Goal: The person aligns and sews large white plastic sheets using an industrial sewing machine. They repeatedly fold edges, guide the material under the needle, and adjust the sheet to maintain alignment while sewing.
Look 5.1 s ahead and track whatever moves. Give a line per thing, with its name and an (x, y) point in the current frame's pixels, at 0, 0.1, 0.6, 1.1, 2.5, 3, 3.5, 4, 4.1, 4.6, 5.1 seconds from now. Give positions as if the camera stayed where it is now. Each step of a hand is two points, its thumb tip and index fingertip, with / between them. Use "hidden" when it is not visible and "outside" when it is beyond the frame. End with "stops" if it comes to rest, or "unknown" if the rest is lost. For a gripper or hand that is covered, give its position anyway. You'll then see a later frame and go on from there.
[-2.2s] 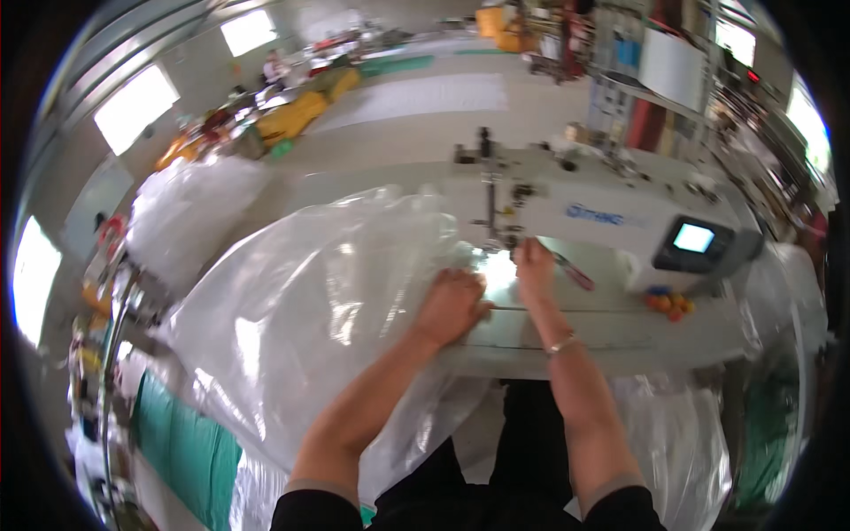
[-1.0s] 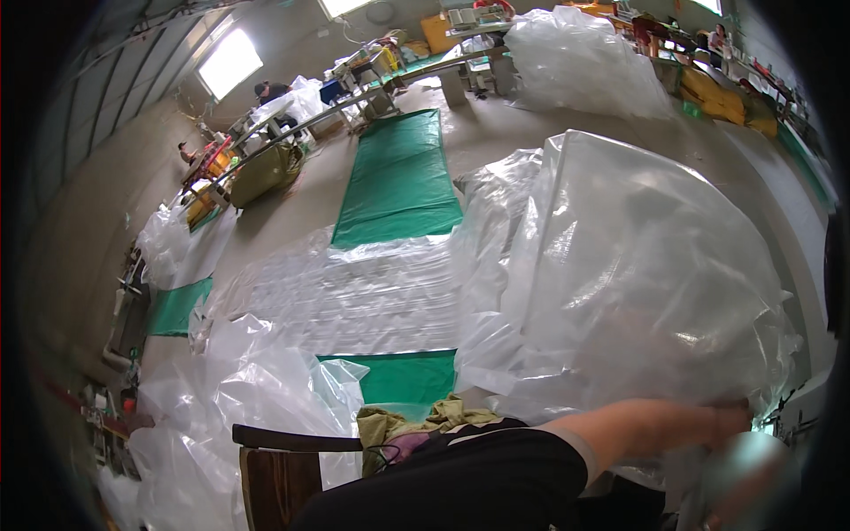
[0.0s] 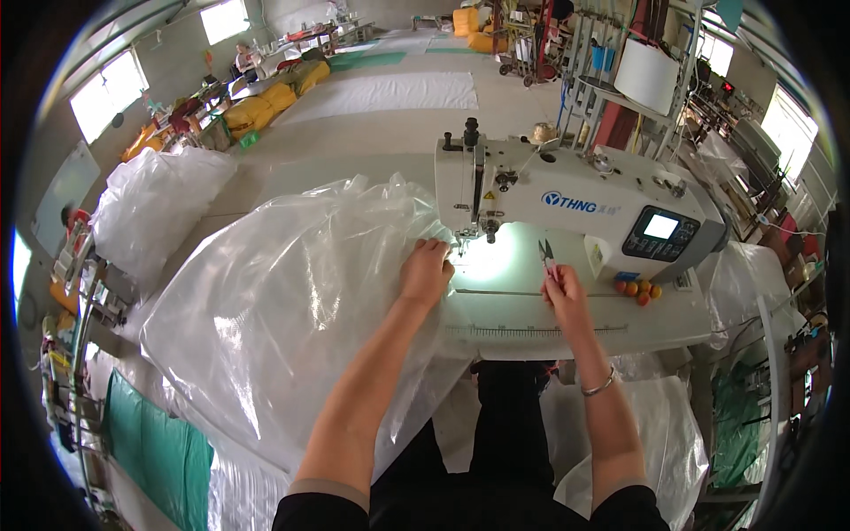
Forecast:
large translucent plastic bag: (292, 319) (290, 318) (275, 329) (276, 330) (295, 351) (292, 365) (282, 376) (280, 379) (273, 374) (291, 364) (295, 357)
pink thread snips: (549, 262) (537, 274) (466, 278) hidden (501, 294) (501, 294) (501, 294) (501, 294) (501, 294) hidden hidden
left hand: (443, 264)/(446, 254) (439, 259)/(441, 250) (397, 271)/(397, 265) (399, 270)/(398, 264) (449, 367)/(444, 353) (448, 389)/(446, 380) (410, 381)/(408, 361) (394, 374)/(391, 369) (393, 376)/(392, 369) (263, 394)/(233, 369) (254, 437)/(255, 432)
right hand: (548, 278)/(546, 275) (538, 286)/(536, 285) (470, 288)/(472, 277) (443, 267)/(446, 253) (475, 343)/(467, 345) (461, 368)/(455, 358) (448, 372)/(442, 364) (453, 375)/(451, 375) (454, 369)/(455, 369) (445, 267)/(446, 265) (514, 294)/(520, 307)

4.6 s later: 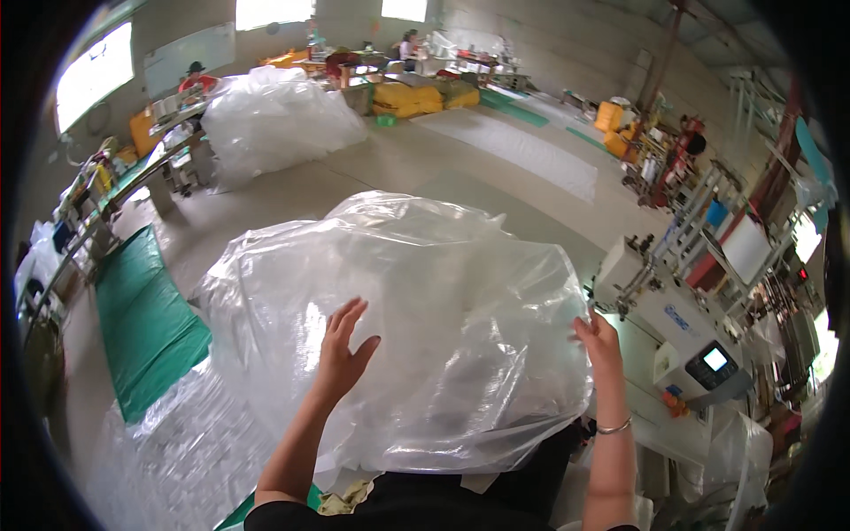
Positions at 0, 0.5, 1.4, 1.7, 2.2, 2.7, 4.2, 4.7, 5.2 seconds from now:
large translucent plastic bag: (405, 332) (404, 329) (400, 342) (406, 343) (410, 339) (411, 340) (411, 342) (401, 344) (388, 340)
left hand: (377, 343)/(363, 306) (292, 373)/(292, 368) (237, 352)/(240, 364) (251, 385)/(252, 386) (262, 390)/(261, 391) (259, 390)/(262, 391) (272, 416)/(275, 419) (259, 393)/(264, 389) (280, 357)/(233, 322)
right hand: (584, 321)/(578, 320) (600, 366)/(599, 378) (597, 368)/(591, 375) (594, 370)/(589, 372) (593, 369)/(588, 372) (593, 372)/(588, 371) (593, 370)/(588, 374) (599, 370)/(594, 375) (588, 342)/(578, 330)

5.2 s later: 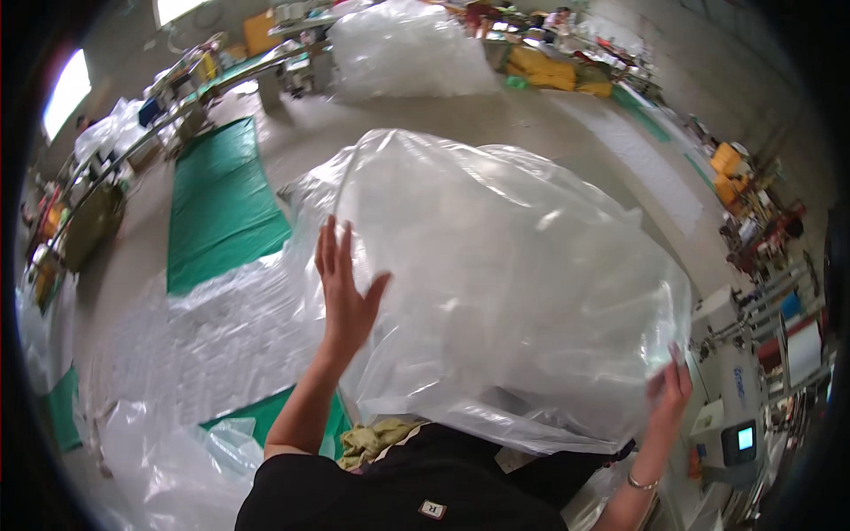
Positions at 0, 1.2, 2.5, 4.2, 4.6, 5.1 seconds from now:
large translucent plastic bag: (498, 292) (262, 299) (297, 352) hidden hidden hidden
large translucent plastic sheet: hidden (393, 220) (412, 254) (531, 323) (524, 353) (552, 370)
left hand: (385, 275)/(349, 224) (378, 328)/(343, 320) (271, 207)/(271, 200) (470, 141)/(470, 128) (541, 246)/(554, 232) (631, 407)/(660, 388)
right hand: (671, 363)/(666, 348) (582, 352)/(602, 320) (506, 350)/(465, 329) (614, 475)/(605, 477) (553, 479)/(551, 470) (569, 527)/(597, 525)

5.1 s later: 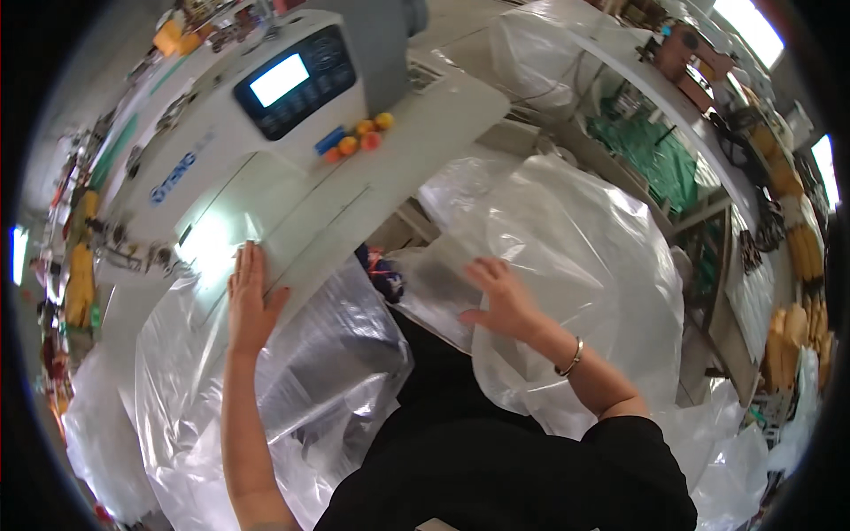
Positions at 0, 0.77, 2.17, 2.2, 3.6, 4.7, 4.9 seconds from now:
large translucent plastic sheet: (272, 385) (253, 397) (215, 480) (215, 480) (215, 480) (139, 391) (139, 392)
translucent plastic panel: (578, 279) (586, 262) hidden hidden (221, 507) stops
left hand: (285, 288)/(257, 248) (302, 306)/(305, 284) unknown
right hand: (468, 318)/(471, 268) (642, 233)/(641, 222) (112, 346)/(114, 360) (116, 340)/(118, 354) (303, 405)/(299, 410) (209, 294)/(208, 304) (206, 306)/(205, 310)

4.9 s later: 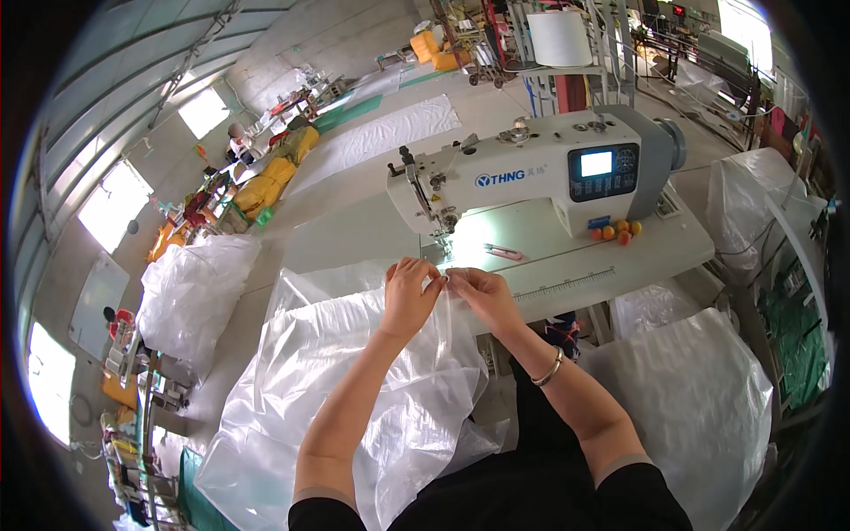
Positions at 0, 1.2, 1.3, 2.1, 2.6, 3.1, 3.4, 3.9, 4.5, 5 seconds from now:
large translucent plastic sheet: (325, 289) (350, 364) (350, 364) (345, 381) (344, 384) (368, 387) stops
translucent plastic panel: (345, 405) (338, 411) (339, 411) (331, 421) (338, 419) (368, 408) (369, 398) stops
left hand: (440, 280)/(434, 278) (301, 187)/(296, 189) (301, 188)/(295, 190) (307, 193)/(302, 195) (365, 234)/(363, 234) (450, 279)/(447, 282) (453, 277)/(450, 280) (450, 270)/(449, 282) (447, 265)/(449, 275) (453, 270)/(449, 282)
right hand: (458, 276)/(449, 279) (409, 355)/(416, 327) (413, 352)/(419, 330) (408, 366)/(413, 360) (398, 451)/(378, 449) (488, 338)/(492, 321) (465, 288)/(470, 284) (458, 295)/(457, 276) (463, 286)/(465, 282) (462, 294)/(458, 279)

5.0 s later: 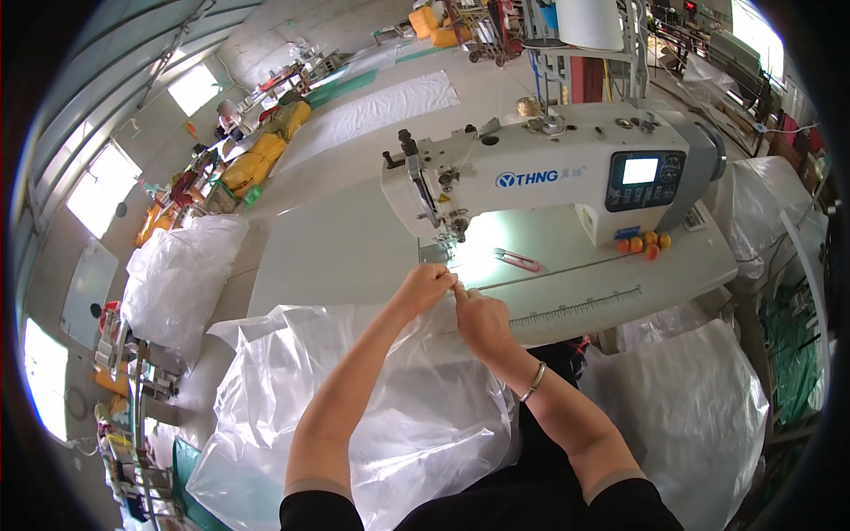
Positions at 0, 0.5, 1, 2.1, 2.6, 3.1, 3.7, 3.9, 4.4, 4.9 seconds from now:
large translucent plastic sheet: (359, 405) (350, 407) (346, 406) (336, 383) (337, 384) (335, 388) (354, 418) (344, 428) (336, 454) (332, 451)
translucent plastic panel: (365, 425) (357, 427) (348, 426) (338, 409) (340, 410) (337, 409) (343, 443) (334, 454) (329, 479) (326, 476)
left hand: (455, 275)/(450, 288) (457, 280)/(451, 277) (466, 316)/(456, 288) (459, 295)/(452, 268) (457, 305)/(452, 276) (449, 287)/(443, 265) (431, 490)/(425, 477) (406, 505)/(401, 502) (424, 503)/(417, 480) (389, 491)/(399, 485)
right hand: (465, 305)/(460, 286) (465, 332)/(466, 326) (474, 280)/(460, 273) (473, 221)/(475, 229) (471, 222)/(471, 232) (485, 260)/(479, 277) (482, 444)/(480, 437) (459, 465)/(461, 453) outside (476, 474)/(471, 463)

